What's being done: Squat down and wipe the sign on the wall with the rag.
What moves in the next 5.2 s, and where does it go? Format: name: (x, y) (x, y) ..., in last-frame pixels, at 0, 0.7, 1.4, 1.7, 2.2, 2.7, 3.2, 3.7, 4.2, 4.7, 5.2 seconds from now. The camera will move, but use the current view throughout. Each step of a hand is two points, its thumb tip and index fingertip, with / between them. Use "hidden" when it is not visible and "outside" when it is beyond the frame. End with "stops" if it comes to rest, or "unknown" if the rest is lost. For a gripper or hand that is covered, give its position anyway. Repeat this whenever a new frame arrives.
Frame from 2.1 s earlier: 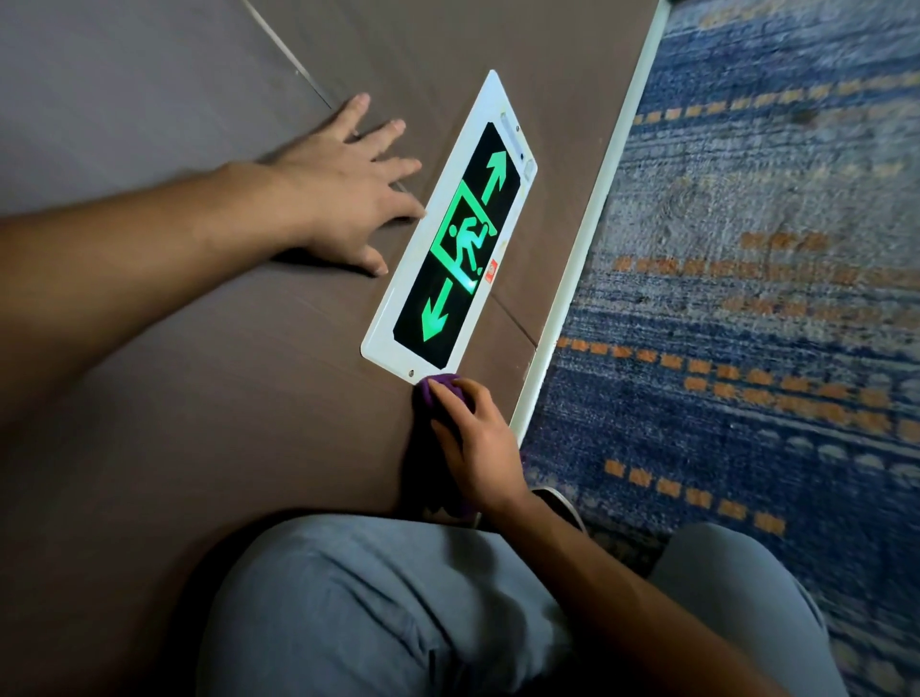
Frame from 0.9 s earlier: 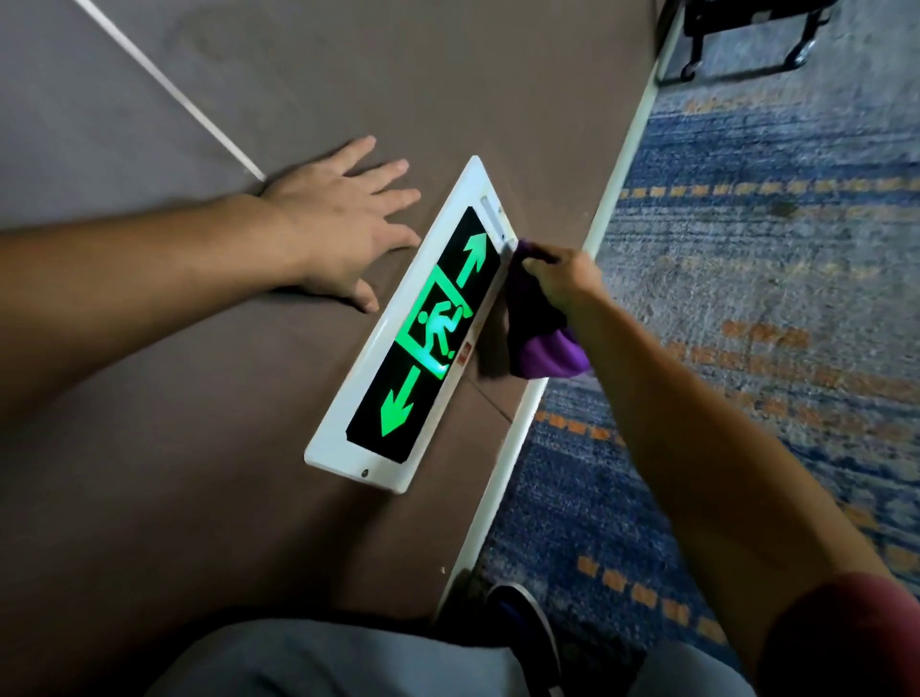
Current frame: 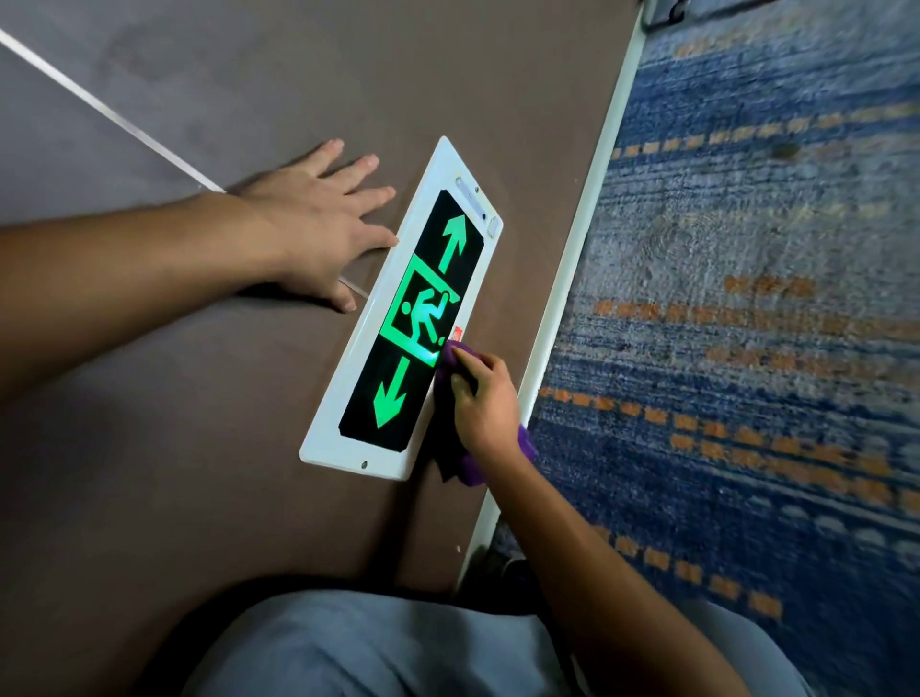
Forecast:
purple rag: (460, 420) (476, 355) (448, 469) (447, 455) (475, 355) (486, 276) (480, 265) (475, 223) (494, 275) (488, 233) (491, 266)
left hand: (363, 306)/(401, 229) (355, 290)/(422, 196) (363, 298)/(410, 209) (362, 306)/(403, 229) (365, 298)/(413, 215) (356, 299)/(408, 220) (348, 301)/(391, 205) (360, 296)/(408, 209) (354, 295)/(404, 212) (354, 302)/(410, 213) (352, 291)/(398, 205)
right hand: (458, 377)/(455, 348) (473, 313)/(475, 286) (438, 424)/(435, 391) (441, 412)/(437, 379) (477, 298)/(476, 273) (497, 204)/(493, 190) (489, 202)/(482, 188) (463, 165)/(457, 141) (503, 206)/(496, 194) (494, 186)/(499, 164) (446, 251)/(451, 209)

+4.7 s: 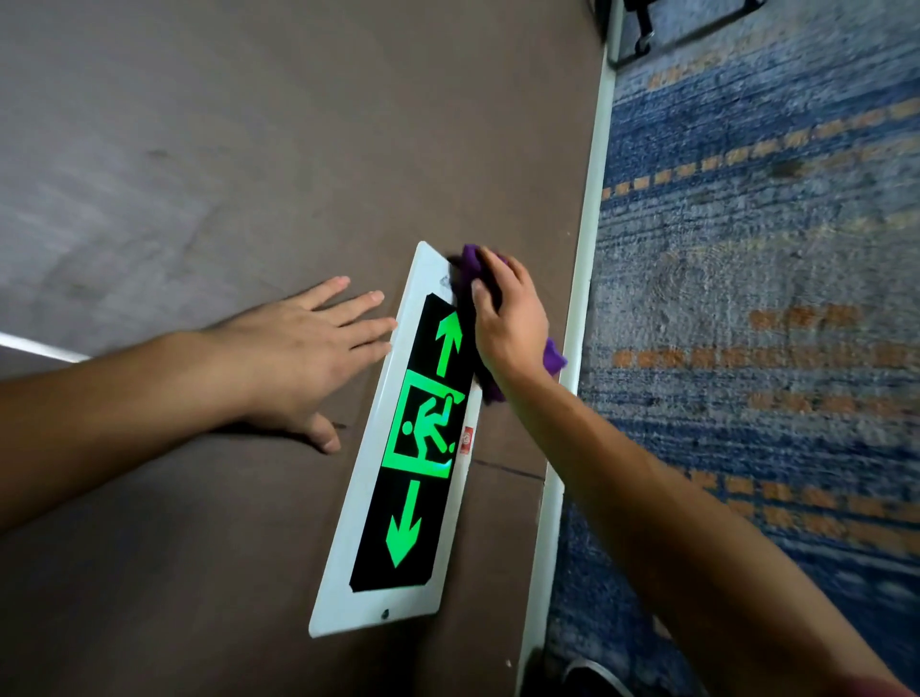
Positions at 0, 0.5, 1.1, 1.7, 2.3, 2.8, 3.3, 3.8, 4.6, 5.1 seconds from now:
purple rag: (483, 325) (491, 362) (446, 575) (446, 555) (463, 380) (468, 446) (451, 600) (449, 634) (449, 395) (452, 315)
left hand: (348, 441)/(396, 329) (343, 434)/(381, 327) (328, 459)/(365, 358) (331, 462)/(369, 362) (339, 460)/(374, 355) (347, 465)/(388, 358) (344, 465)/(383, 361) (343, 467)/(378, 363) (341, 455)/(356, 346) (339, 449)/(352, 353)
right hand: (481, 279)/(483, 253) (441, 355)/(440, 310) (397, 611)/(374, 539) (403, 570)/(382, 513) (451, 347)/(437, 301) (429, 444)/(413, 381) (422, 652)/(373, 587) (414, 678)/(378, 592) (452, 385)/(430, 315) (451, 268)/(446, 228)

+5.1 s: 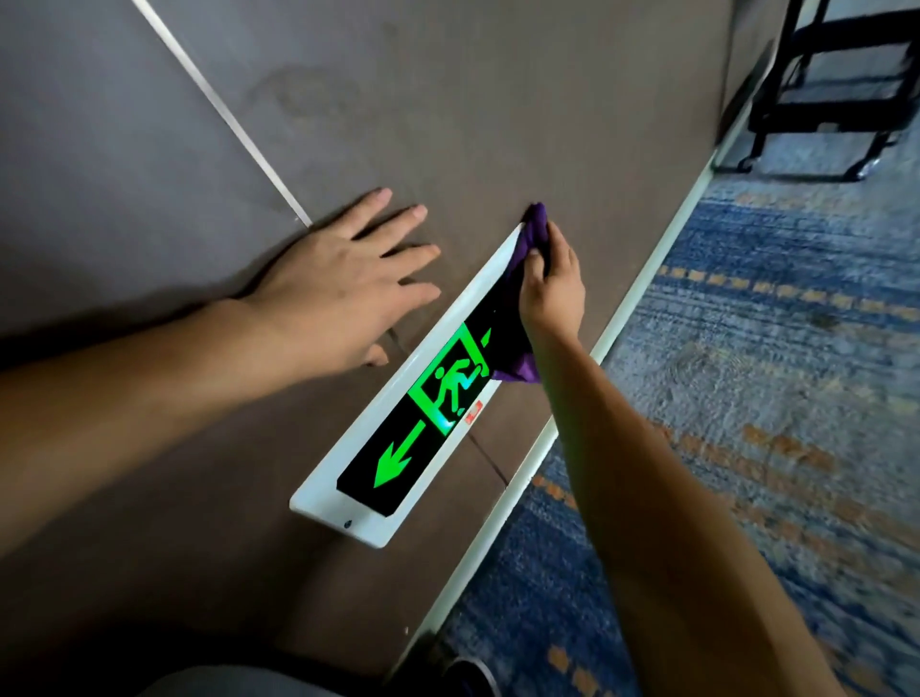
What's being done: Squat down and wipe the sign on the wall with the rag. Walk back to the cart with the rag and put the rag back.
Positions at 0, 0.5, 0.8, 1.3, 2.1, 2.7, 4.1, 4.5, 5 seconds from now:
purple rag: (515, 299) (534, 495) (577, 453) (623, 499) (694, 473) (619, 504) hidden hidden hidden
left hand: (388, 357)/(439, 281) (442, 353)/(458, 274) (526, 387)/(516, 380) (626, 504)/(598, 481) (689, 477)/(665, 453) (626, 433)/(626, 433) unknown
right hand: (537, 257)/(547, 222) (542, 444)/(564, 433) (609, 392)/(606, 380) (672, 431)/(666, 391) (747, 418)/(798, 368) (747, 448)/(730, 441) unknown

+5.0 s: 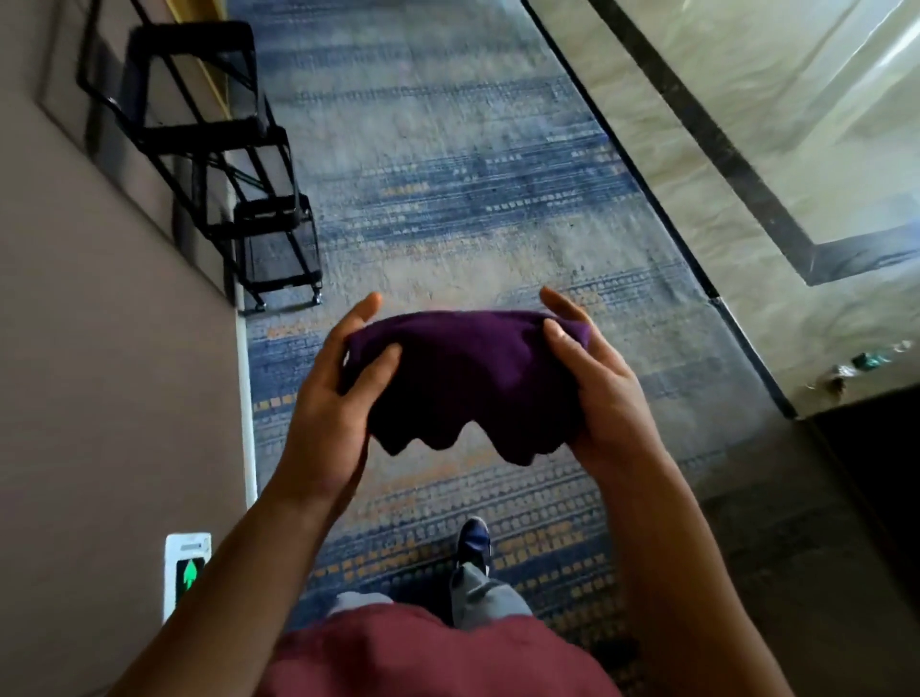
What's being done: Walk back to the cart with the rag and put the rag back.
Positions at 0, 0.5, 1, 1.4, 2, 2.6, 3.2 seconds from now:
purple rag: (467, 379) (399, 167) (333, 8) outside outside (190, 50) (203, 91)
left hand: (395, 348)/(373, 296) (362, 137)/(340, 97) outside outside outside (168, 49)/(150, 52) (197, 96)/(175, 106)
right hand: (544, 327)/(538, 293) (485, 155)/(484, 155) (379, 8)/(369, 12) outside outside (181, 33)/(171, 38) (197, 75)/(182, 80)

